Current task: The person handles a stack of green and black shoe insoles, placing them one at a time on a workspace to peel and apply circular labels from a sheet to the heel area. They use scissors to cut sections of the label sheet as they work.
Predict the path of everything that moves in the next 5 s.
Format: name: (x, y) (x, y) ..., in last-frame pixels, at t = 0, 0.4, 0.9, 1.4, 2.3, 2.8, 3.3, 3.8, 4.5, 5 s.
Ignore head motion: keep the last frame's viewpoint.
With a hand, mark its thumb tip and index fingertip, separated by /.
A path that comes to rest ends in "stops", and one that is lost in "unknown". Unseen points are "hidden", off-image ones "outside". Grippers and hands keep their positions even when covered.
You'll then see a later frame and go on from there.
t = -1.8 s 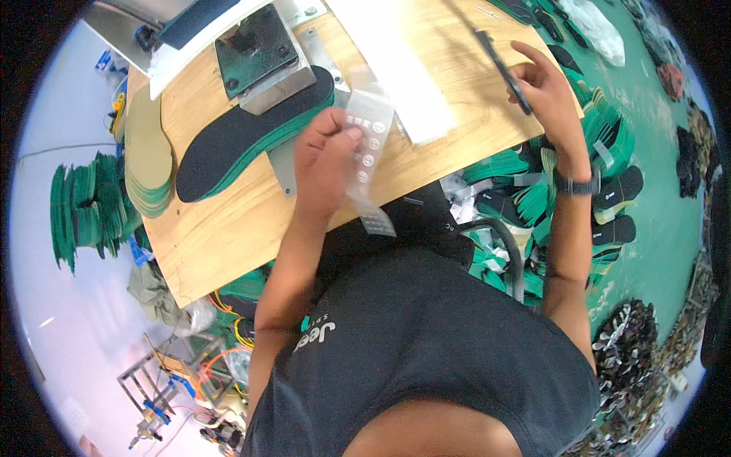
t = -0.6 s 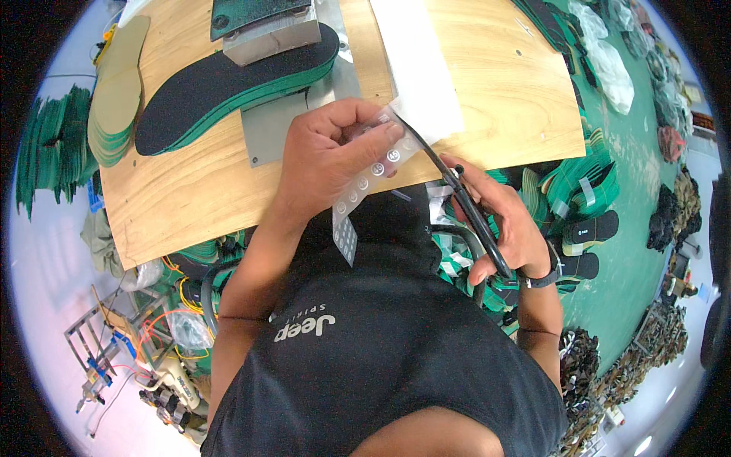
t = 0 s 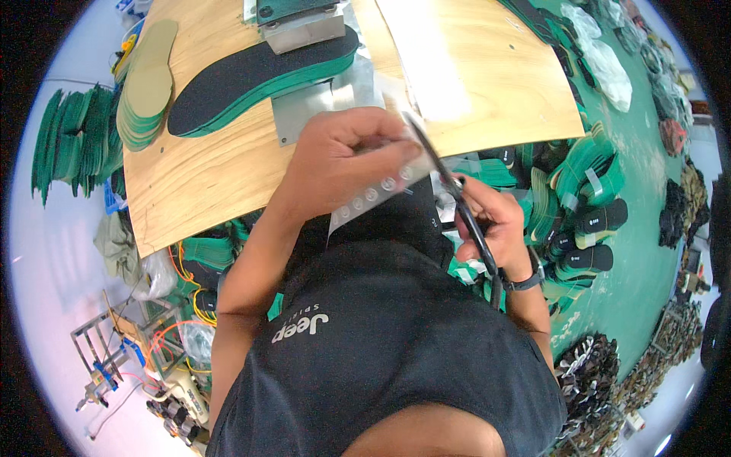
black scissors: (455, 192) (547, 130) (484, 40) stops
translucent label strip: (377, 192) (429, 180) (329, 167) (327, 160) (311, 165) (338, 122) (339, 111) stops
stack of black and green insoles: (260, 82) (260, 82) (260, 82) (260, 82) (260, 82) (269, 73) (276, 81) stops
left hand: (411, 153)/(411, 151) (410, 181)/(404, 173) (322, 156)/(329, 144) (318, 149)/(321, 140) (293, 143)/(289, 135) (252, 77)/(240, 32) (267, 98)/(264, 44) stops
right hand: (455, 265)/(455, 174) (522, 135)/(548, 109) (362, 175)/(367, 111) (330, 179)/(333, 159) (316, 163)/(329, 168) (348, 95)/(345, 118) (347, 65)/(343, 86) stops

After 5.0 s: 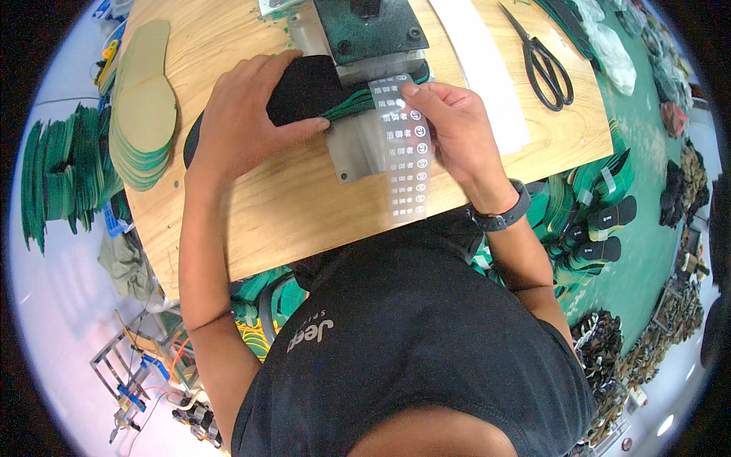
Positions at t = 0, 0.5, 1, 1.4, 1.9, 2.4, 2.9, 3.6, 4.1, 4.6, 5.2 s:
translucent label strip: (404, 146) (399, 145) (448, 168) (411, 133) (408, 136) (403, 142) (441, 136) (413, 123) (408, 132) (407, 130) (399, 129)
stack of black and green insoles: (306, 94) (307, 95) (308, 93) (283, 93) (293, 91) (300, 97) (309, 85) (284, 95) (292, 95) (294, 98) (310, 85)
left hand: (313, 118)/(297, 52) (313, 113)/(294, 64) (290, 102)/(285, 85) (235, 98)/(241, 97) (247, 97)/(244, 97) (279, 102)/(276, 71) (314, 111)/(295, 57) (247, 60)/(256, 52) (266, 60)/(269, 65) (269, 63)/(272, 78) (331, 117)/(301, 63)
right hand: (410, 86)/(404, 112) (411, 89)/(408, 115) (481, 115)/(465, 123) (421, 93)/(422, 120) (416, 89)/(420, 118) (413, 86)/(417, 119) (466, 93)/(451, 106) (424, 83)/(422, 112) (414, 92)/(415, 121) (412, 93)/(415, 120) (411, 90)/(410, 115)

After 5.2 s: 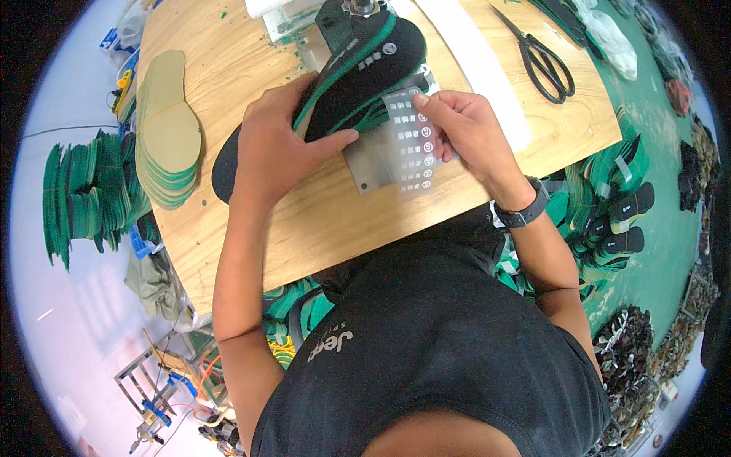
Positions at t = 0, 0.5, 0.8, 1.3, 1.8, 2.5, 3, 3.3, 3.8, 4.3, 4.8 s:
translucent label strip: (411, 137) (459, 132) (418, 127) (417, 129) (415, 136) (427, 122) (412, 131) (415, 135) (411, 136) (466, 109) (415, 116)
stack of black and green insoles: (326, 103) (327, 100) (301, 116) (301, 112) (320, 110) (304, 114) (298, 120) (300, 117) (333, 101) (323, 98) (295, 115)
left hand: (347, 130)/(314, 83) (331, 122)/(315, 86) (273, 105)/(273, 97) (265, 103)/(269, 96) (336, 125)/(322, 102) (288, 108)/(284, 98) (266, 106)/(265, 92) (262, 106)/(259, 93) (339, 130)/(312, 73) (315, 122)/(300, 91) (260, 109)/(256, 96)
right hand: (418, 99)/(421, 122) (474, 91)/(462, 104) (426, 95)/(425, 120) (419, 102)/(422, 126) (416, 103)/(426, 133) (445, 90)/(438, 112) (417, 106)/(426, 130) (414, 102)/(423, 127) (414, 100)/(424, 130) (479, 87)/(464, 100) (422, 101)/(422, 124)

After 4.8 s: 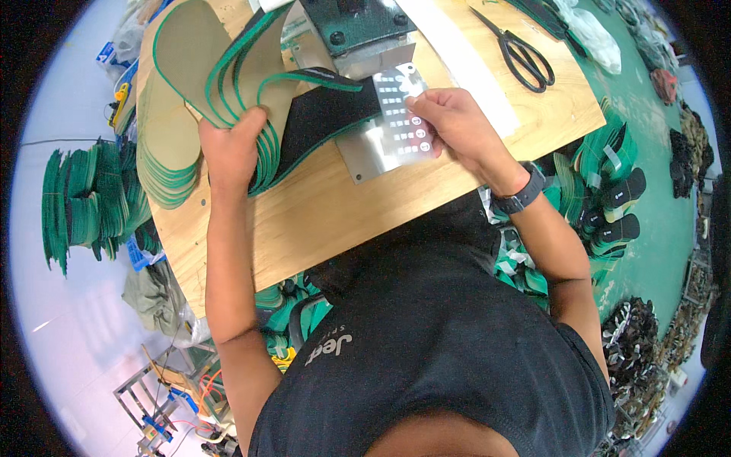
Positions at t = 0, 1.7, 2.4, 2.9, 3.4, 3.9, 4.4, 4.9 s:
translucent label strip: (404, 112) (398, 111) (398, 122) (396, 120) (403, 107) (505, 50) (392, 101) (388, 101)
stack of black and green insoles: (292, 114) (292, 115) (291, 120) (319, 106) (288, 120) stops
left hand: (259, 109)/(255, 97) (268, 110)/(260, 93) (267, 113)/(250, 93) (326, 128)/(298, 72) (272, 111)/(258, 84) (263, 103)/(252, 87) (263, 100)/(253, 93) (270, 101)/(256, 97)
right hand: (410, 98)/(411, 119) (404, 102)/(408, 123) (402, 106)/(411, 132) (407, 108)/(412, 133) (414, 99)/(415, 120) (500, 77)/(483, 89) (406, 100)/(410, 125) (403, 104)/(411, 131)

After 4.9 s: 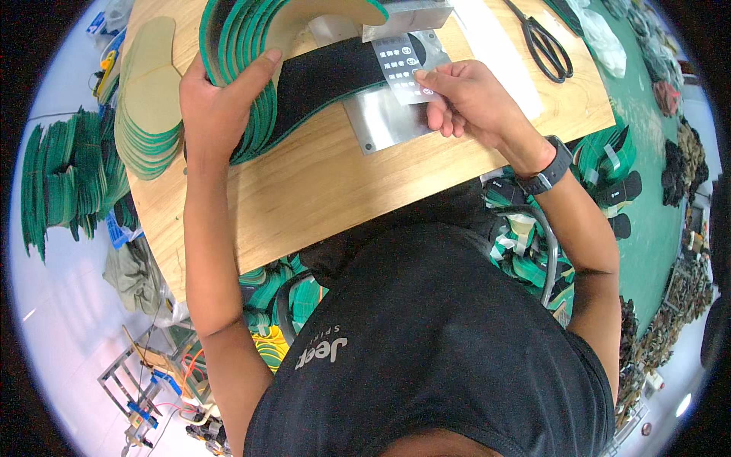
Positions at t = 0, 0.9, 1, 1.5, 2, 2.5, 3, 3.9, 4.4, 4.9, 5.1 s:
translucent label strip: (403, 69) (407, 81) (407, 82) (449, 57) (399, 71) (401, 78) (401, 74) (399, 77) (441, 54) (384, 66) (387, 63)
stack of black and green insoles: (288, 82) (317, 68) (319, 69) (298, 72) (274, 89) (274, 89) (278, 88) (311, 73) (302, 72) (261, 90) (263, 89)
left hand: (272, 56)/(255, 51) (329, 99)/(311, 29) (325, 106)/(314, 31) (292, 86)/(279, 54) (241, 81)/(226, 63) (235, 85)/(212, 63) (244, 76)/(232, 68) (311, 95)/(279, 32) (295, 89)/(277, 39) (230, 81)/(219, 69) (235, 83)/(223, 70)
right hand: (419, 74)/(426, 103) (416, 78)/(425, 108) (416, 79)/(425, 109) (456, 73)/(447, 96) (413, 79)/(423, 108) (410, 76)/(423, 107) (413, 75)/(419, 103) (413, 80)/(420, 105) (442, 58)/(433, 76) (399, 71)/(412, 95) (402, 71)/(414, 94)

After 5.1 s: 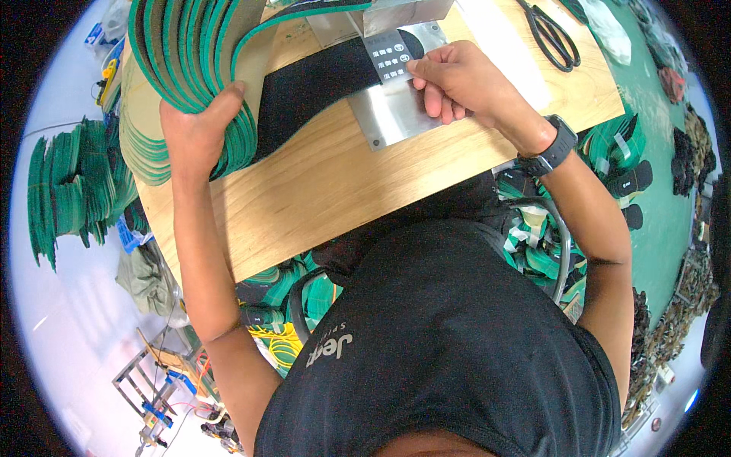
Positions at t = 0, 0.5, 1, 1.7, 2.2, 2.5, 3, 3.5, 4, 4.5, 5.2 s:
translucent label strip: (391, 57) (392, 68) (414, 51) (507, 118) hidden hidden hidden hidden hidden hidden hidden
stack of black and green insoles: (265, 89) (264, 90) (277, 100) (300, 142) (293, 199) (443, 153) (587, 47) (584, 38) (663, 105) stops
stack of tan and green insoles: (143, 131) (143, 131) (143, 131) (143, 131) (143, 131) (143, 131) (153, 100) (131, 125) (131, 162) (310, 196) (452, 269)
left hand: (236, 85)/(223, 73) (240, 88)/(226, 75) (259, 90)/(242, 65) (277, 152)/(247, 114) (254, 230)/(196, 173) (123, 139)/(109, 123) (141, 92)/(131, 98) (113, 144)/(101, 137) (113, 201)/(114, 169) (305, 245)/(262, 144) (318, 287)/(342, 231)
right hand: (407, 64)/(420, 87) (406, 63)/(418, 89) (437, 57)/(442, 83) (352, 190)/(332, 163) (317, 198)/(296, 146) (440, 159)/(457, 84) (587, 53)/(608, 50) (591, 21)/(583, 29) (556, 30)/(553, 3) (383, 215)/(380, 211) (679, 125)/(588, 57)

